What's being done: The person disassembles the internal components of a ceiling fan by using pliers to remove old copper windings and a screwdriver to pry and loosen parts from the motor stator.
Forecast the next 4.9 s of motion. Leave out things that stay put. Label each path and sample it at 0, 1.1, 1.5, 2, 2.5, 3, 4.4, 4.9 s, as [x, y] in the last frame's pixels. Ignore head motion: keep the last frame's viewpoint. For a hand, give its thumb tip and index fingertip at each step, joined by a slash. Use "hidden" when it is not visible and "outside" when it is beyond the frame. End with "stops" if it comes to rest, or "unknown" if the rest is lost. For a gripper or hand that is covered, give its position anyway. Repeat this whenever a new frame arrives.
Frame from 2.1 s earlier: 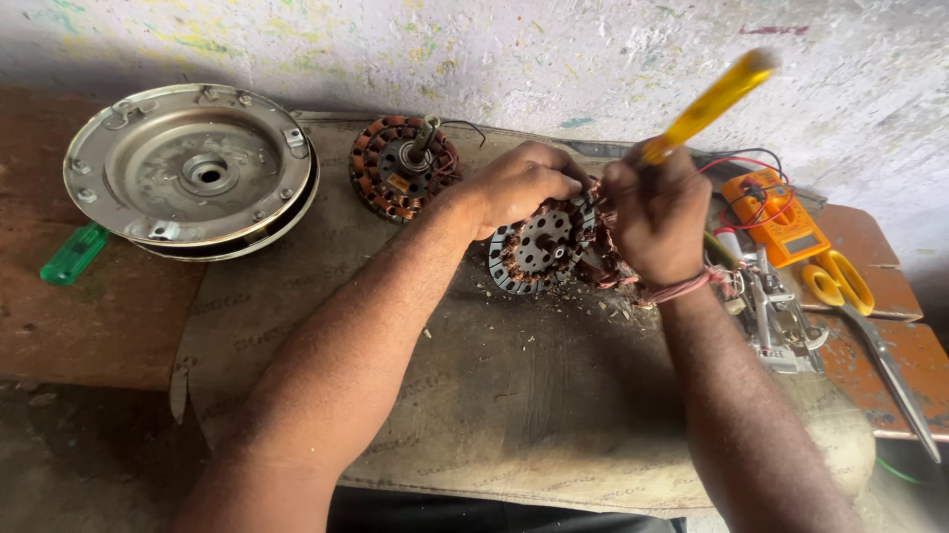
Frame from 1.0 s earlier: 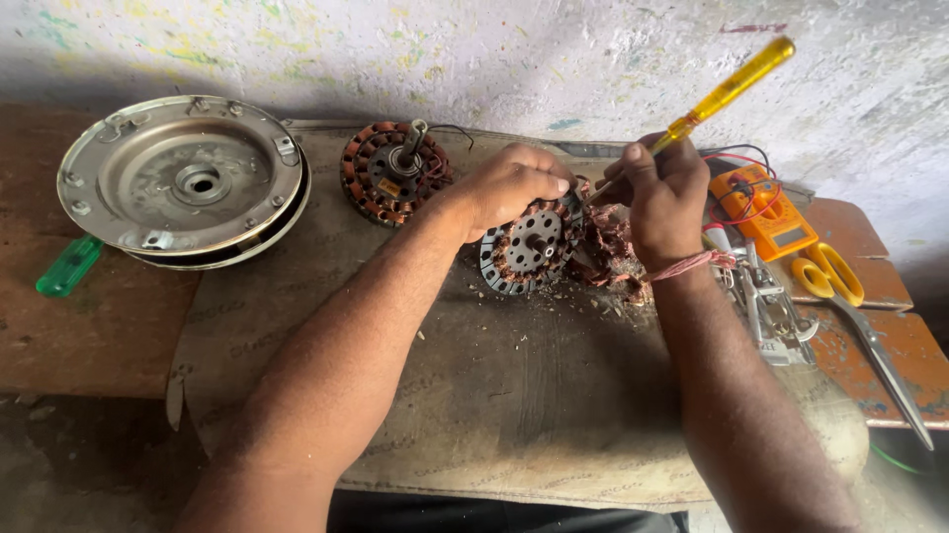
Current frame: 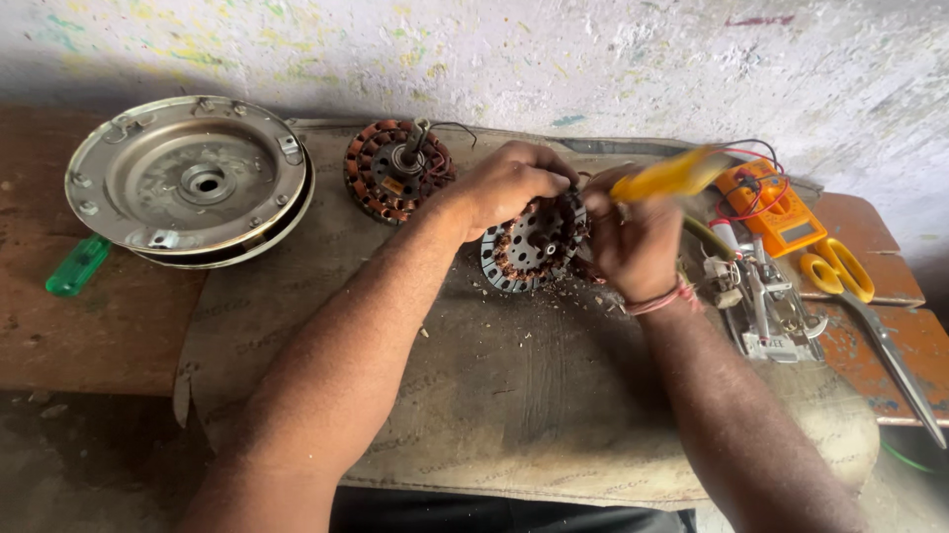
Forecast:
yellow-handled screwdriver: [635, 187] [701, 129] [729, 171] [631, 206] [696, 142] [644, 140] [724, 172] [747, 177]
partly stripped grey fan stator: [535, 238] [536, 238] [540, 238] [540, 238] [538, 239] [542, 237] [528, 238] [535, 202]
left hand: [563, 187]/[572, 186] [561, 181]/[569, 188] [560, 180]/[566, 183] [559, 176]/[550, 203] [558, 179]/[552, 200] [558, 174]/[562, 194] [566, 185]/[554, 186] [545, 148]/[552, 147]
right hand: [597, 180]/[604, 185] [643, 149]/[644, 154] [674, 173]/[666, 167] [592, 187]/[598, 189] [643, 148]/[643, 150] [605, 160]/[608, 155] [659, 179]/[667, 176] [678, 183]/[678, 176]

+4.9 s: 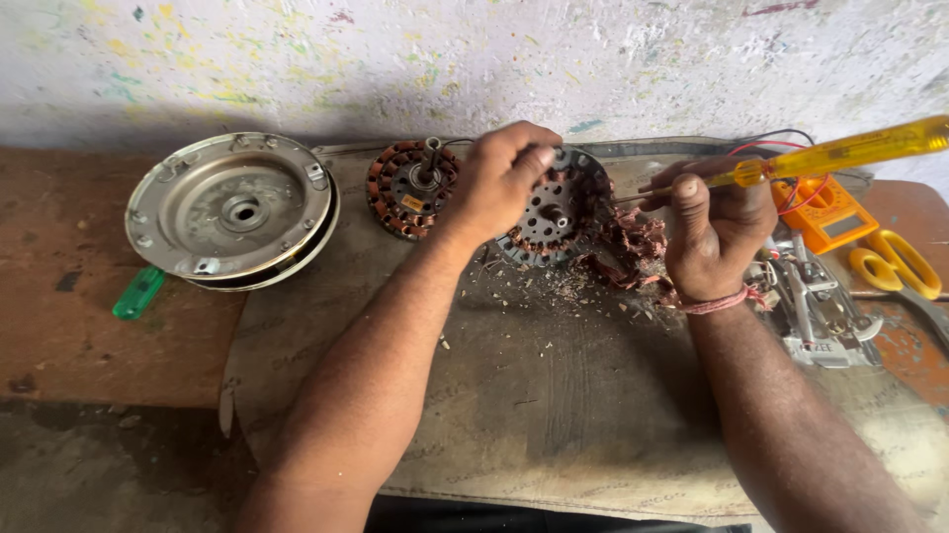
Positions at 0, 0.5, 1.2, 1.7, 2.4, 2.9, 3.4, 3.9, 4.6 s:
yellow-handled screwdriver: [762, 170] [745, 197] [714, 209] [716, 178] [724, 164] [719, 160] [738, 158] [770, 171] [720, 195]
partly stripped grey fan stator: [549, 209] [563, 217] [565, 217] [550, 216] [555, 217] [557, 213] [559, 206] [569, 186] [535, 225]
left hand: [554, 154]/[563, 153] [572, 162]/[568, 174] [581, 162]/[584, 172] [571, 155]/[560, 177] [579, 158]/[566, 175] [581, 160]/[569, 183] [571, 181]/[571, 163] [567, 153]/[570, 139] [580, 177]/[559, 203]
right hand: [686, 182]/[689, 174] [656, 194]/[672, 193] [630, 186]/[657, 191] [655, 166]/[661, 166] [668, 157]/[664, 163] [678, 151]/[661, 163] [703, 144]/[687, 156] [696, 163]/[701, 167] [642, 194]/[659, 193]

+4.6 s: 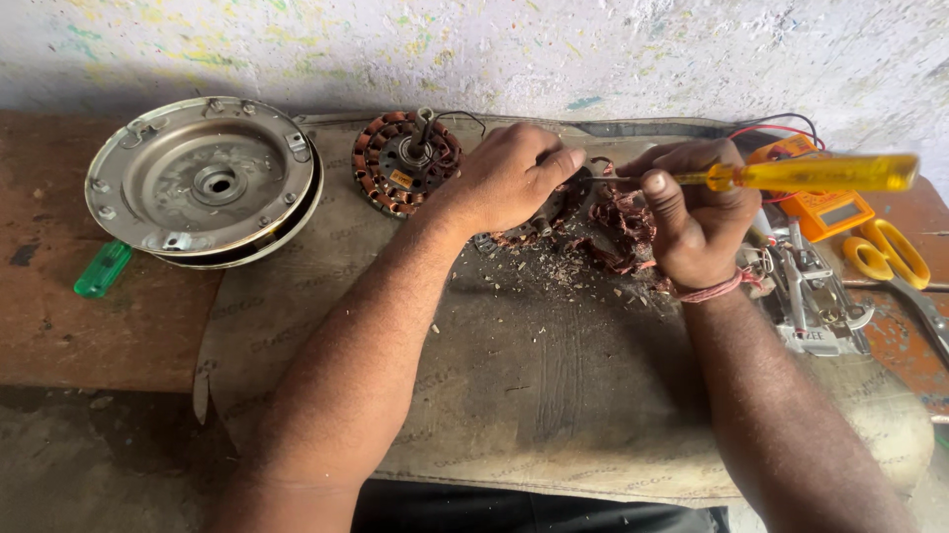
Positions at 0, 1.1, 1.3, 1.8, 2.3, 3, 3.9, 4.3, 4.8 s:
yellow-handled screwdriver: [731, 176] [635, 228] [715, 155] [649, 219] [719, 157] [701, 173] [729, 144] [745, 137] [655, 193]
partly stripped grey fan stator: [534, 204] [540, 204] [537, 200] [541, 201] [532, 199] [541, 195] [540, 179] [527, 184] [524, 189]
left hand: [583, 155]/[559, 181] [576, 147]/[557, 186] [573, 151]/[556, 185] [570, 145]/[562, 174] [565, 142]/[543, 180] [579, 146]/[564, 170] [560, 144]/[552, 128] [560, 140]/[553, 140] [577, 149]/[557, 148]
right hand: [650, 173]/[667, 173] [595, 192]/[605, 193] [638, 154]/[647, 157] [594, 188]/[608, 184] [641, 153]/[643, 155] [635, 154]/[645, 154] [662, 139]/[662, 143] [686, 136]/[680, 141] [595, 178]/[614, 174]

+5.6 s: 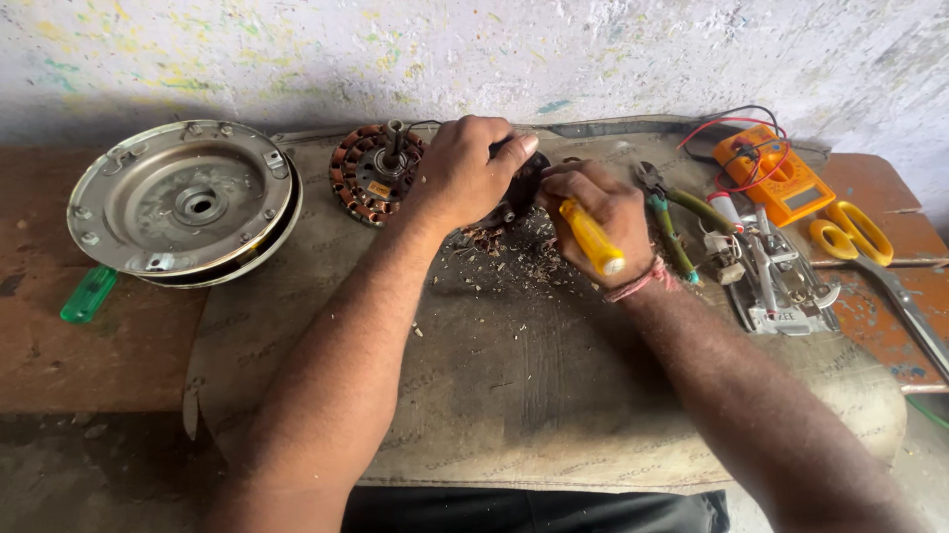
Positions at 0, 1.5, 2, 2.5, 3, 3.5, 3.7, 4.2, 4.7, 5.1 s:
yellow-handled screwdriver: [577, 218] [674, 147] [682, 148] [673, 166] [692, 140] [655, 164] [698, 141] [686, 163] [649, 168] [648, 165]
partly stripped grey fan stator: [498, 195] [507, 190] [521, 182] [522, 181] [525, 187] [525, 188] [530, 183] [520, 179] [510, 197] [505, 195]
left hand: [531, 142]/[517, 158] [516, 142]/[525, 143] [523, 133]/[533, 134] [520, 142]/[515, 150] [525, 145]/[518, 151] [527, 147]/[519, 155] [531, 147]/[531, 148] stops
right hand: [551, 197]/[551, 190] [619, 145]/[614, 152] [625, 145]/[620, 151] [612, 159]/[617, 160] [628, 139]/[631, 142] [607, 157]/[610, 159] [653, 133]/[644, 146] [622, 154]/[625, 158] [591, 171]/[595, 175] [588, 169]/[590, 174]

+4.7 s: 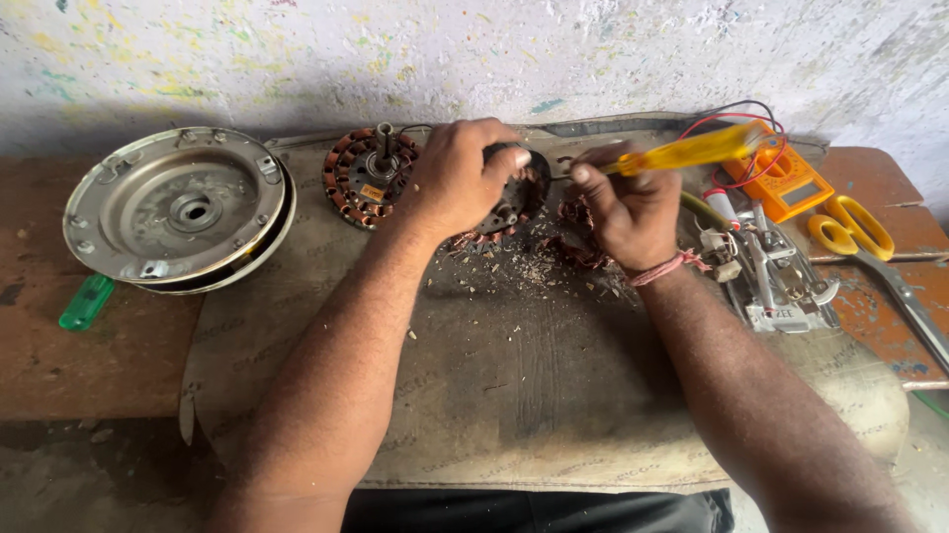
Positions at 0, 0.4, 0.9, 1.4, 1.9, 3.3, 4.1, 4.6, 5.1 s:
yellow-handled screwdriver: [639, 163] [638, 160] [605, 181] [640, 149] [682, 130] [679, 142] [692, 134] [672, 155] [655, 166]
partly stripped grey fan stator: [498, 195] [494, 194] [494, 192] [504, 195] [504, 192] [515, 190] [509, 186] [492, 219] [498, 216]
left hand: [525, 154]/[518, 146] [521, 145]/[516, 140] [509, 140]/[513, 142] [514, 148]/[516, 150] [507, 143]/[508, 144] [506, 161]/[515, 146] [507, 159]/[511, 148] [521, 168]/[514, 166] [520, 156]/[514, 170]
right hand: [579, 167]/[584, 172] [577, 165]/[580, 170] [566, 170]/[575, 173] [579, 161]/[587, 162] [630, 132]/[621, 142] [617, 139]/[609, 143] [632, 135]/[621, 145] [608, 159]/[608, 164] [590, 166]/[593, 170]

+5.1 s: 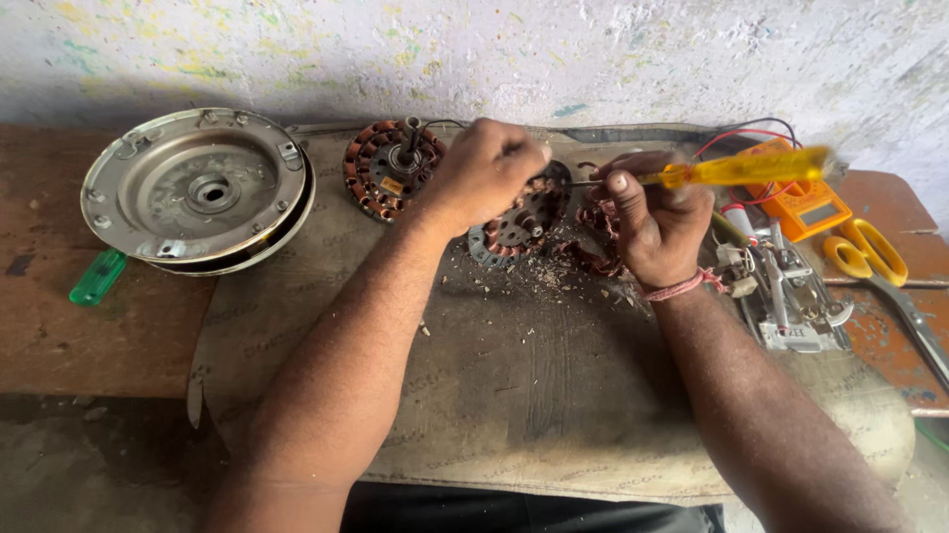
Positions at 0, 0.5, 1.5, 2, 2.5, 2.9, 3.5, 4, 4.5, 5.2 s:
yellow-handled screwdriver: [684, 175] [654, 179] [651, 189] [672, 165] [694, 145] [692, 144] [701, 140] [676, 133] [642, 179] [685, 164]
right hand: [618, 171]/[620, 175] [607, 166]/[610, 173] [607, 167]/[607, 170] [614, 157]/[616, 159] [639, 143]/[626, 153] [623, 150]/[620, 156] [634, 144]/[631, 152] [612, 142]/[609, 151] [595, 166]/[597, 169] [625, 158]/[612, 163]

